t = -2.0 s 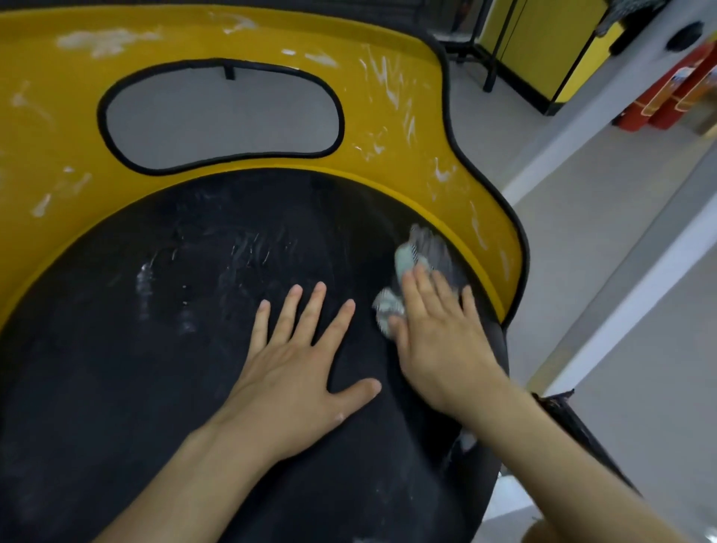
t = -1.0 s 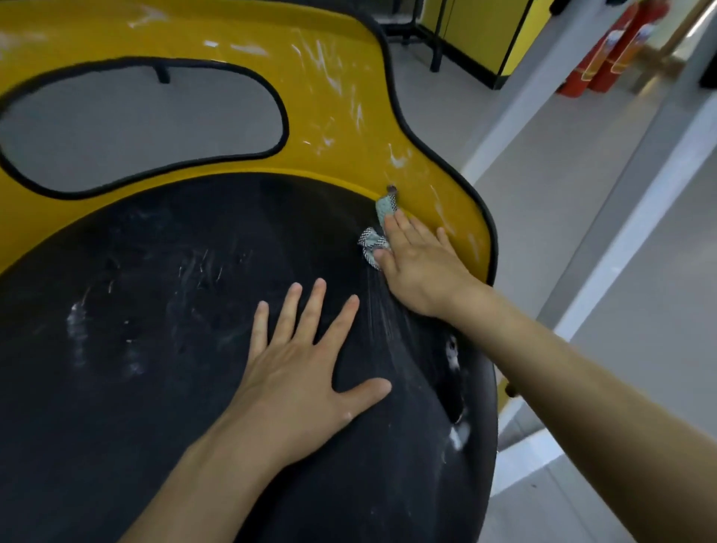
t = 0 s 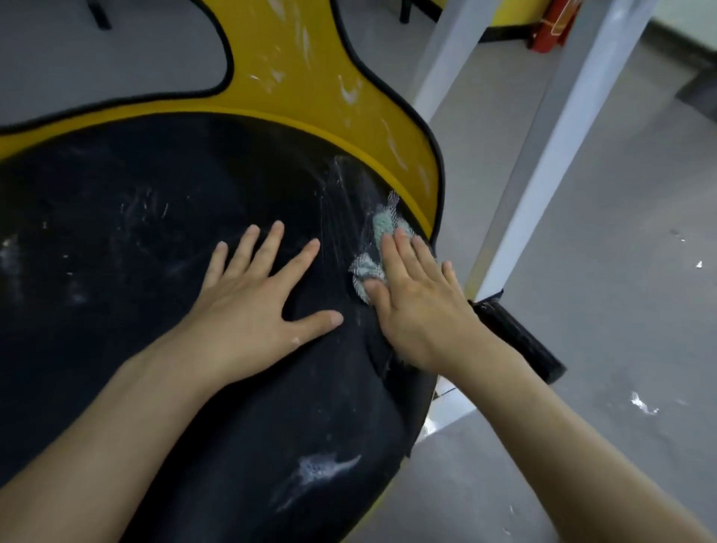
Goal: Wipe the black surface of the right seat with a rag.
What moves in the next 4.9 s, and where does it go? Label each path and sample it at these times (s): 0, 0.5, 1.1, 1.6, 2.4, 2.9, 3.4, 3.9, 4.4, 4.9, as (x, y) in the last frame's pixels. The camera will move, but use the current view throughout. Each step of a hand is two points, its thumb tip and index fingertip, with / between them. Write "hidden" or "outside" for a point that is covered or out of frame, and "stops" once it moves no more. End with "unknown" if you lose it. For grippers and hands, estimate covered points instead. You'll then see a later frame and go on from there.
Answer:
light green rag: (382, 249) (385, 268) (371, 336) (353, 296) (343, 284) (351, 302) (351, 277) (334, 220) (328, 242) (313, 403)
left hand: (343, 311)/(318, 231) (346, 326)/(332, 245) (328, 342)/(324, 258) (330, 341)/(317, 253) (327, 338)/(317, 245) (321, 341)/(299, 244) (318, 340)/(301, 244) (317, 341)/(292, 250) (316, 370)/(276, 284) (257, 526)/(244, 397)
right hand: (371, 273)/(390, 226) (377, 296)/(398, 245) (361, 386)/(382, 311) (346, 333)/(361, 267) (336, 316)/(349, 263) (341, 340)/(358, 281) (346, 306)/(363, 250) (326, 246)/(343, 202) (326, 273)/(334, 225) (335, 469)/(321, 386)

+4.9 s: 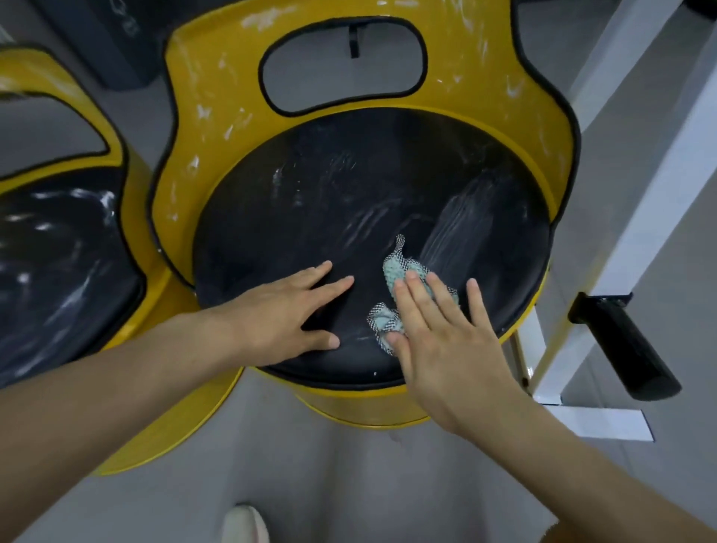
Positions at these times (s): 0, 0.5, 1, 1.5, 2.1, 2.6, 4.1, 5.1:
light green rag: (399, 293) (371, 297) (375, 288) (375, 288) (457, 246) (437, 230) (268, 163) (266, 214)
left hand: (343, 340)/(360, 271) (319, 344)/(339, 277) (319, 341)/(337, 274) (309, 348)/(326, 271) (306, 347)/(312, 265) (290, 350)/(300, 270) (273, 233)/(243, 188) (264, 234)/(245, 189)
right hand: (398, 333)/(409, 291) (374, 329)/(382, 284) (382, 323)/(387, 280) (381, 319)/(389, 276) (452, 270)/(467, 234) (435, 252)/(448, 216) (269, 176)/(272, 155) (274, 226)/(260, 206)

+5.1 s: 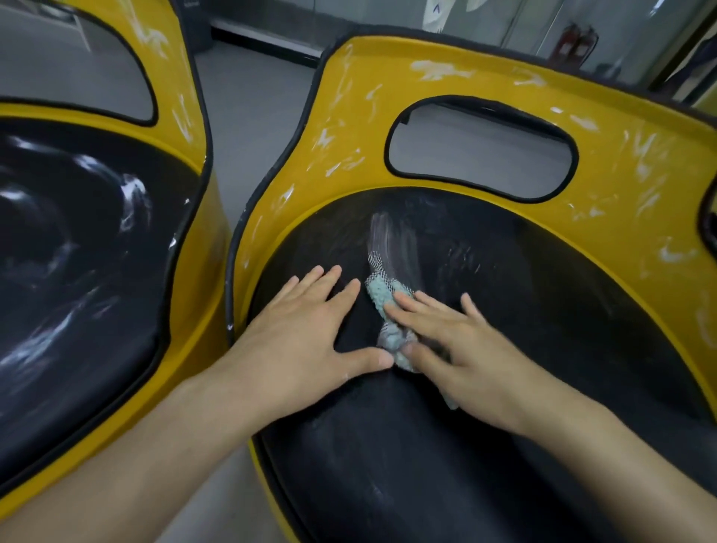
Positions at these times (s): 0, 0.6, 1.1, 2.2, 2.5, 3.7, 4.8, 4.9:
light green rag: (392, 311) (537, 352) (525, 381) (416, 432) (425, 453) (462, 315) (382, 360) (397, 408)
left hand: (398, 349)/(363, 261) (549, 410)/(516, 344) (575, 390)/(520, 372) (380, 272)/(377, 288) (460, 440)/(458, 359) (399, 299)/(421, 290) (305, 364)/(325, 292) (314, 384)/(310, 311)
right hand: (405, 336)/(383, 294) (581, 309)/(572, 308) (525, 328)/(517, 344) (464, 410)/(456, 406) (478, 379)/(464, 374) (531, 330)/(531, 318) (390, 408)/(368, 336) (396, 501)/(372, 407)

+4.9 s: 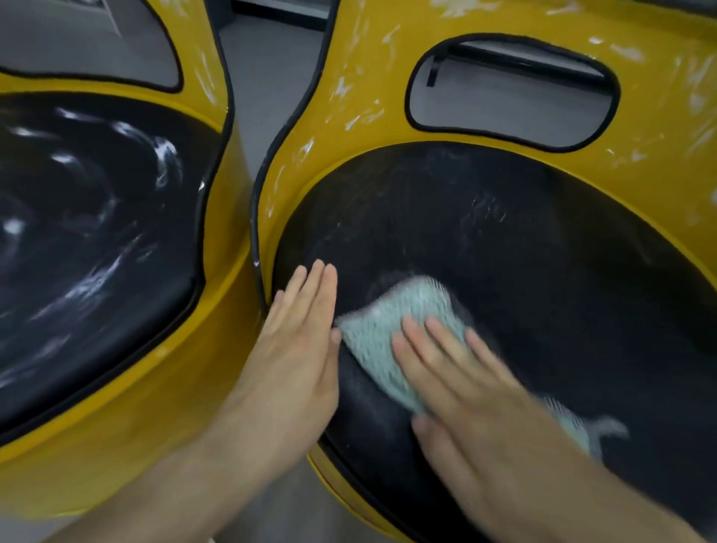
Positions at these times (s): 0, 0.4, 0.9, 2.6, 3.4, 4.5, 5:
light green rag: (414, 341) (362, 207) (331, 190) (437, 156) (499, 156) (342, 168) (402, 185)
left hand: (335, 317)/(331, 249) (340, 335)/(323, 285) (354, 341)/(333, 292) (364, 304)/(333, 279) (414, 293)/(386, 222) (379, 306)/(348, 281) unknown
right hand: (413, 421)/(391, 342) (362, 229)/(348, 199) (336, 199)/(316, 181) (444, 162)/(428, 148) (504, 169)/(497, 151) (351, 165)/(329, 166) (432, 197)/(396, 181)

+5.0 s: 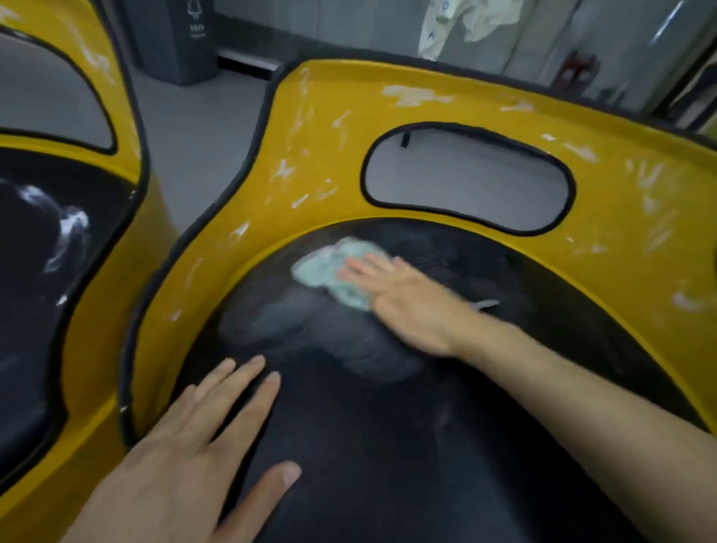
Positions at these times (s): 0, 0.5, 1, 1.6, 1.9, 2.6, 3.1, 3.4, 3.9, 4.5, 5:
light green rag: (347, 272) (462, 247) (340, 246) (277, 259) (426, 223) (266, 271) (304, 343) (294, 346) (334, 255) (307, 270) (269, 269)
right hand: (379, 290)/(343, 265) (450, 258)/(449, 239) (349, 263)/(330, 237) (296, 268)/(269, 252) (440, 231)/(427, 219) (282, 280)/(258, 256) (317, 376)/(281, 323) (313, 404)/(283, 343) (338, 278)/(327, 246) (309, 293)/(301, 258) (260, 278)/(248, 251)

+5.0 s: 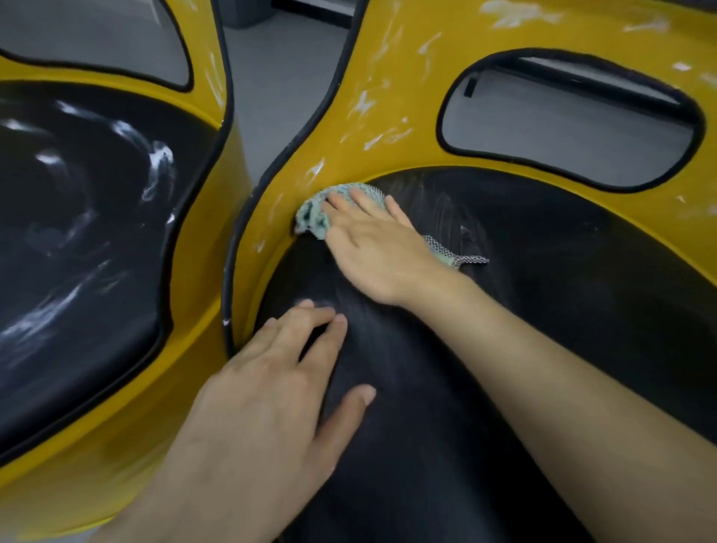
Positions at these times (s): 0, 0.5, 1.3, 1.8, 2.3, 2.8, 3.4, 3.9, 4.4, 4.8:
light green rag: (342, 210) (477, 274) (521, 259) (616, 313) (693, 366) outside outside outside outside (714, 300)
left hand: (365, 388)/(332, 333) (387, 380)/(349, 320) (500, 365)/(455, 262) (575, 418)/(540, 305) (641, 442)/(615, 331) (680, 428)/(658, 327) (701, 440)/(673, 332) (710, 439)/(685, 331) (659, 422)/(651, 321) (610, 396)/(609, 296)
right hand: (334, 218)/(320, 192) (492, 308)/(466, 254) (509, 283)/(506, 241) (621, 342)/(600, 288) (702, 401)/(666, 333) outside outside outside outside (690, 320)/(693, 287)

